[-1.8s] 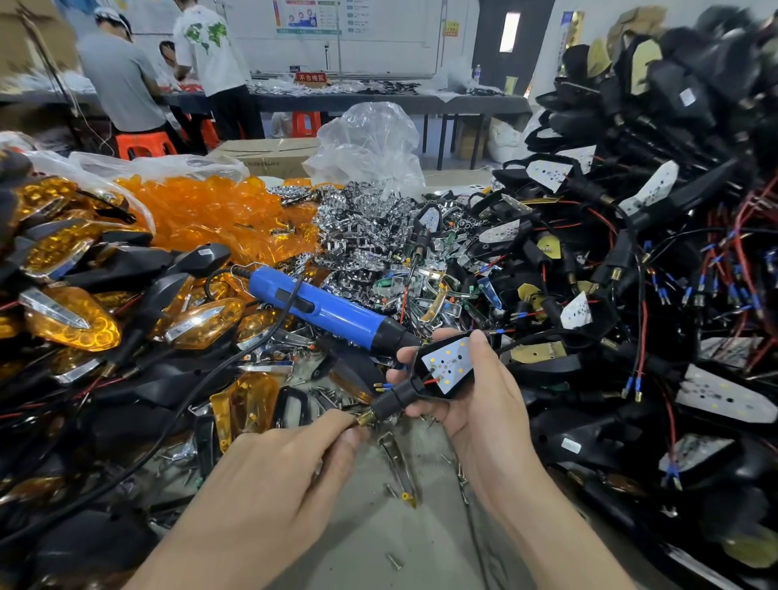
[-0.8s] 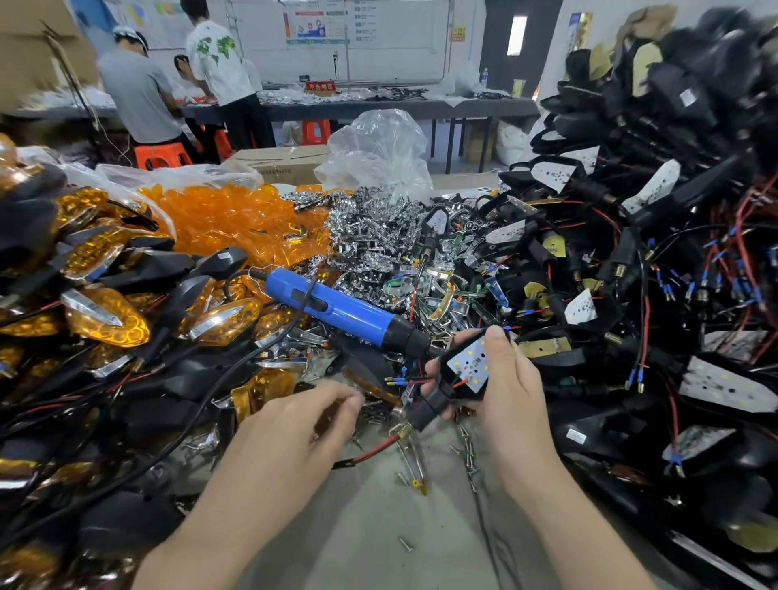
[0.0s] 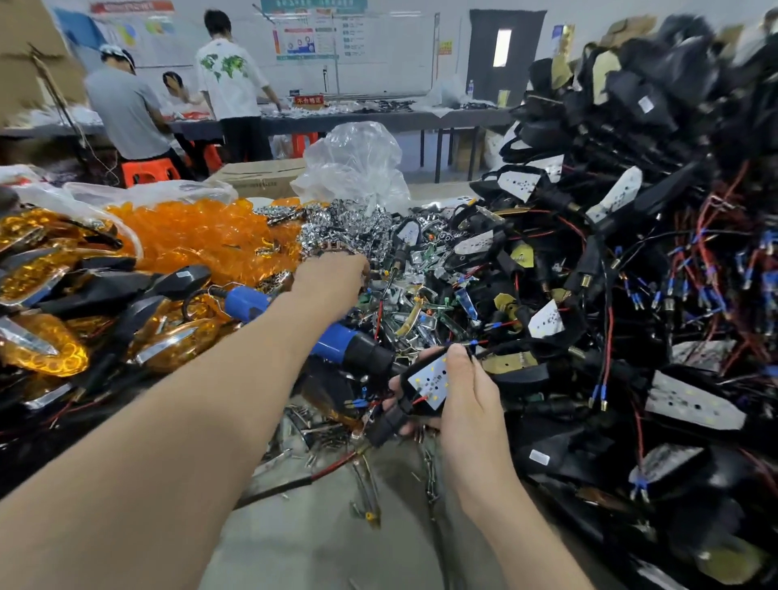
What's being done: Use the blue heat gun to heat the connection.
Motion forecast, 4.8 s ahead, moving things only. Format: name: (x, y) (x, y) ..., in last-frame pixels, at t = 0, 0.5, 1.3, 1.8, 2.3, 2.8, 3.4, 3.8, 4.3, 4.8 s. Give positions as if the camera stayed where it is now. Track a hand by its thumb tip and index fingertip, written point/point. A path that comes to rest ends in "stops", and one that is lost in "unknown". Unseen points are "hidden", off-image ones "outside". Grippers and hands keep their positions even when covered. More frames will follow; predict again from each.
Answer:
black turn signal housing with LED board and wire: (424, 384) (420, 386) (421, 383) (427, 379) (424, 376) (419, 376) (407, 377) (402, 376) (401, 384) (398, 386)
chrome reflector insert: hidden (286, 352) (329, 405) (352, 439) (269, 343) (334, 381) (372, 395) (391, 383) (401, 382) (398, 381)
left hand: (348, 274)/(357, 265) (303, 350)/(301, 349) (348, 404)/(353, 406) (368, 448)/(368, 417) (292, 364)/(296, 318) (376, 425)/(364, 349) (405, 429)/(382, 349) (395, 413)/(382, 345) (407, 416)/(392, 341) (398, 428)/(396, 351)
right hand: (455, 343)/(417, 359) (450, 340)/(415, 361) (451, 346)/(414, 363) (461, 346)/(434, 344) (457, 341)/(425, 340) (461, 339)/(425, 357) (446, 355)/(417, 348) (430, 356)/(392, 345) (442, 357)/(397, 353) (426, 331)/(394, 359)

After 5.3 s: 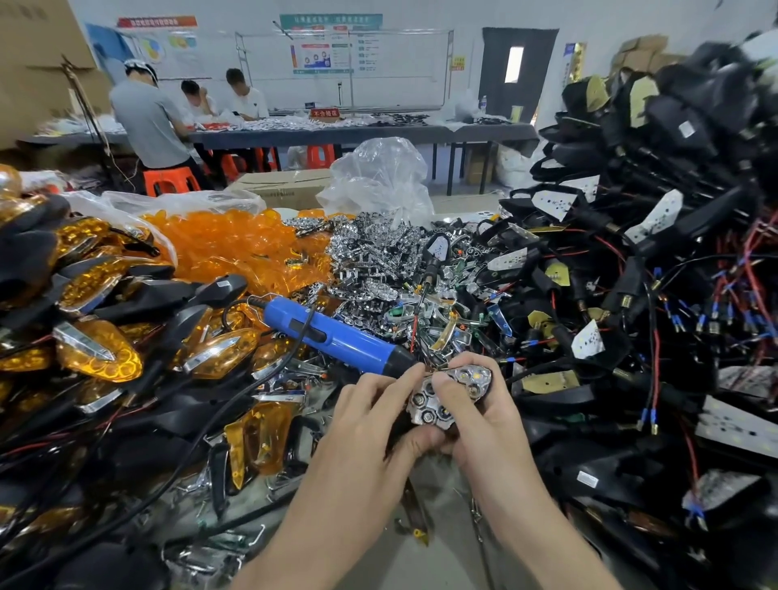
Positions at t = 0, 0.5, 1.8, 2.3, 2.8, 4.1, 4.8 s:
black turn signal housing with LED board and wire: (445, 400) (477, 380) (478, 381) (477, 382) (442, 404) (439, 414) (440, 421)
chrome reflector insert: (447, 395) (491, 371) (491, 375) (490, 376) (444, 399) (440, 409) (441, 416)
left hand: (443, 433)/(432, 359) (402, 420)/(408, 386) (385, 419)/(401, 425) (391, 425)/(407, 429) (431, 418)/(447, 395) (439, 418)/(450, 415) (434, 418)/(449, 434)
right hand: (436, 384)/(441, 368) (485, 354)/(489, 347) (483, 357)/(486, 346) (476, 360)/(486, 346) (426, 382)/(430, 377) (441, 369)/(421, 377) (442, 371)/(422, 388)

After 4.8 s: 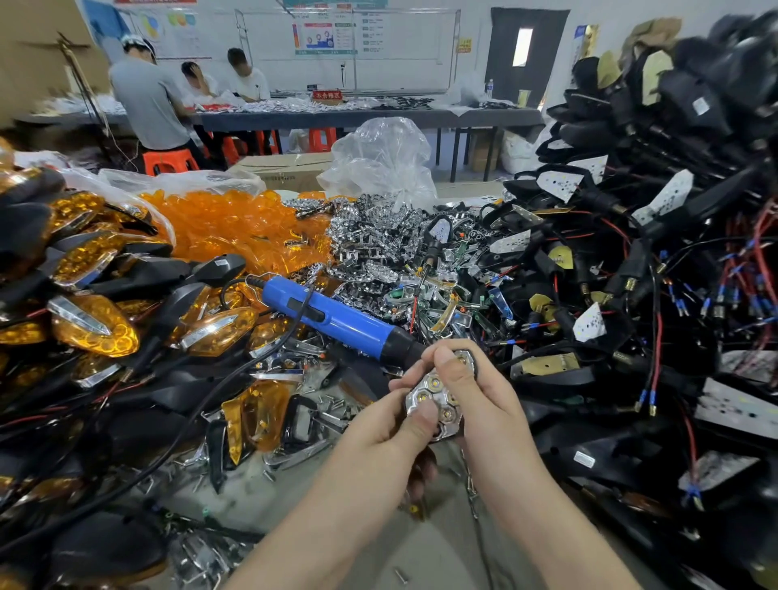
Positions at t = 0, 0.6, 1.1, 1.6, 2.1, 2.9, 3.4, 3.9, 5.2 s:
black turn signal housing with LED board and wire: (438, 399) (432, 404) (434, 405) (442, 395) (495, 394) (462, 349) (445, 321) (444, 334) (444, 345)
chrome reflector insert: (439, 394) (432, 400) (434, 400) (444, 388) (502, 381) (466, 340) (449, 314) (448, 325) (442, 339)
amber lens cover: hidden hidden hidden hidden hidden hidden hidden (293, 233) (379, 334)
left hand: (433, 396)/(447, 413) (429, 400)/(447, 387) (440, 406)/(451, 413) (453, 397)/(456, 405) (379, 343)/(399, 347) (286, 242)/(285, 241) (286, 256)/(314, 249) (300, 238)/(292, 230) (361, 309)/(383, 315)
right hand: (441, 349)/(421, 366) (454, 351)/(424, 375) (455, 348)/(427, 375) (450, 346)/(418, 357) (498, 333)/(482, 341) (464, 298)/(445, 303) (446, 276)/(433, 283) (442, 284)/(429, 290) (402, 318)/(405, 320)

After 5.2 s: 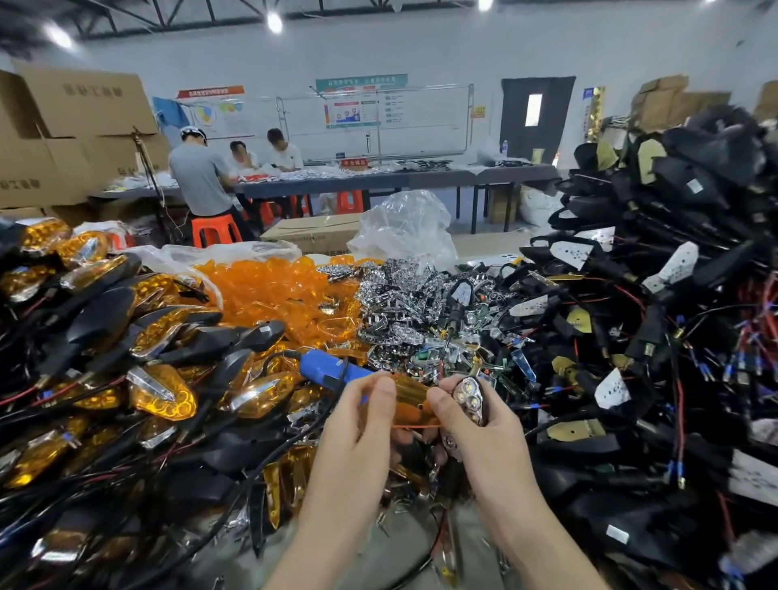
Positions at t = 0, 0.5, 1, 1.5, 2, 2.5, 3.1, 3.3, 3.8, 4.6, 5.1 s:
black turn signal housing with LED board and wire: (468, 414) (458, 410) (460, 418) (453, 417) (442, 424) (438, 414) (426, 426) (429, 424) (451, 427) (460, 439) (443, 443)
chrome reflector insert: (466, 408) (455, 402) (462, 410) (454, 409) (438, 419) hidden hidden hidden hidden hidden hidden
amber lens cover: (408, 403) (400, 442) (389, 423) (406, 435) (414, 427) (421, 414) (421, 419) (427, 417) (453, 422) (467, 427) (447, 431)
left hand: (392, 381)/(412, 385) (385, 422)/(414, 430) (432, 464)/(408, 403) (442, 469)/(415, 409) (451, 466)/(429, 387) (439, 460)/(443, 396) (425, 439)/(429, 395) (431, 430)/(433, 396) (413, 424)/(419, 402) (302, 390)/(305, 387) (361, 405)/(370, 397)
right hand: (429, 388)/(431, 388) (417, 395)/(426, 384) (454, 386)/(444, 370) (444, 395)/(436, 375) (439, 384)/(417, 382) (403, 401)/(401, 391) (419, 377)/(403, 406) (418, 377)/(402, 399) (434, 381)/(416, 395) (450, 382)/(449, 396) (424, 386)/(420, 392)

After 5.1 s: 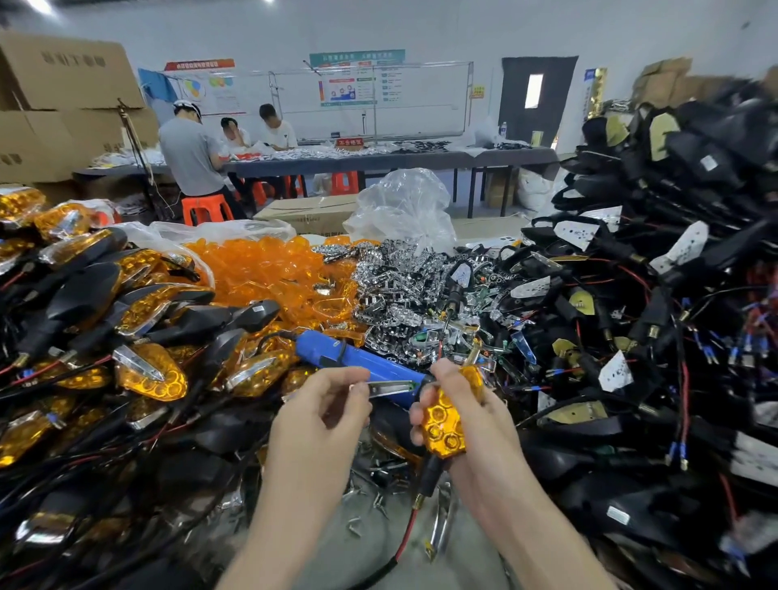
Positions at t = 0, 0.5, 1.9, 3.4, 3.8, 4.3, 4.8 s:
black turn signal housing with LED board and wire: (445, 426) (429, 432) (443, 424) (437, 424) (440, 421) (435, 425) (425, 431)
amber lens cover: (450, 414) (433, 423) (445, 413) (436, 414) (440, 411) (436, 415) (426, 420)
chrome trim strip: (389, 388) (396, 398) (419, 402) (405, 422) (422, 419) (421, 421) (409, 429)
left hand: (359, 386)/(369, 378) (388, 411)/(399, 400) (410, 431)/(414, 401) (416, 429)/(426, 394) (420, 431)/(430, 403) (412, 413)/(433, 410) (409, 434)/(433, 435)
right hand: (427, 367)/(421, 374) (405, 392)/(407, 389) (464, 356)/(435, 374) (466, 359)/(421, 378) (410, 383)/(420, 388) (416, 376)/(411, 385) (408, 392)/(397, 396)

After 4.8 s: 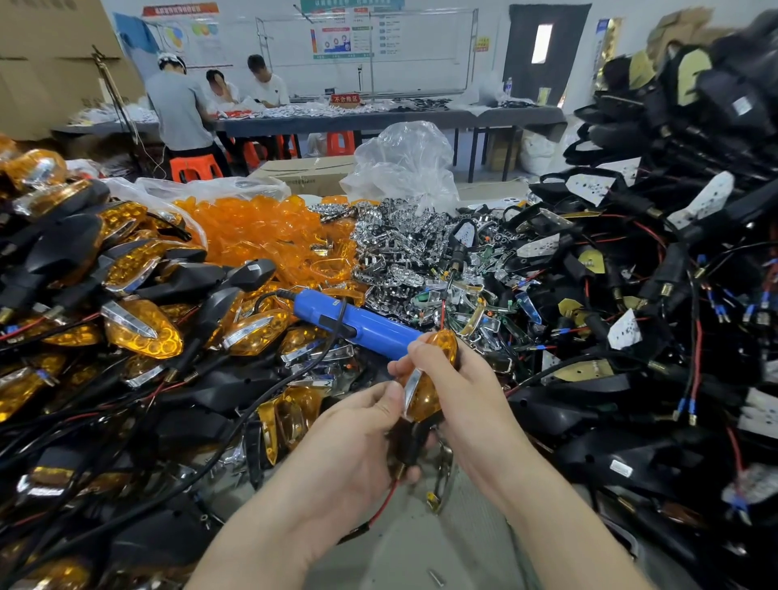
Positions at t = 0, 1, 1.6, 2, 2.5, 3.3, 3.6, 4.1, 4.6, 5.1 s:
black turn signal housing with LED board and wire: (428, 387) (447, 363) (519, 407) (519, 400) (516, 398) (506, 401) (461, 419) (440, 422) (481, 404) (485, 405)
amber lens cover: (429, 376) (486, 344) hidden hidden hidden hidden hidden hidden hidden hidden
left hand: (412, 389)/(436, 391) (454, 408)/(448, 363) (388, 413)/(396, 415) (409, 425)/(409, 414) (405, 426)/(407, 422) (407, 413)/(398, 420) (416, 391)/(434, 387) (418, 390)/(433, 364) (403, 383)/(415, 336) (370, 326)/(366, 344)
right hand: (411, 347)/(399, 352) (424, 329)/(424, 336) (512, 342)/(508, 361) (512, 342)/(505, 357) (508, 342)/(502, 357) (504, 334)/(487, 363) (453, 352)/(439, 381) (442, 362)/(419, 385) (484, 344)/(467, 366) (485, 343)/(471, 365)

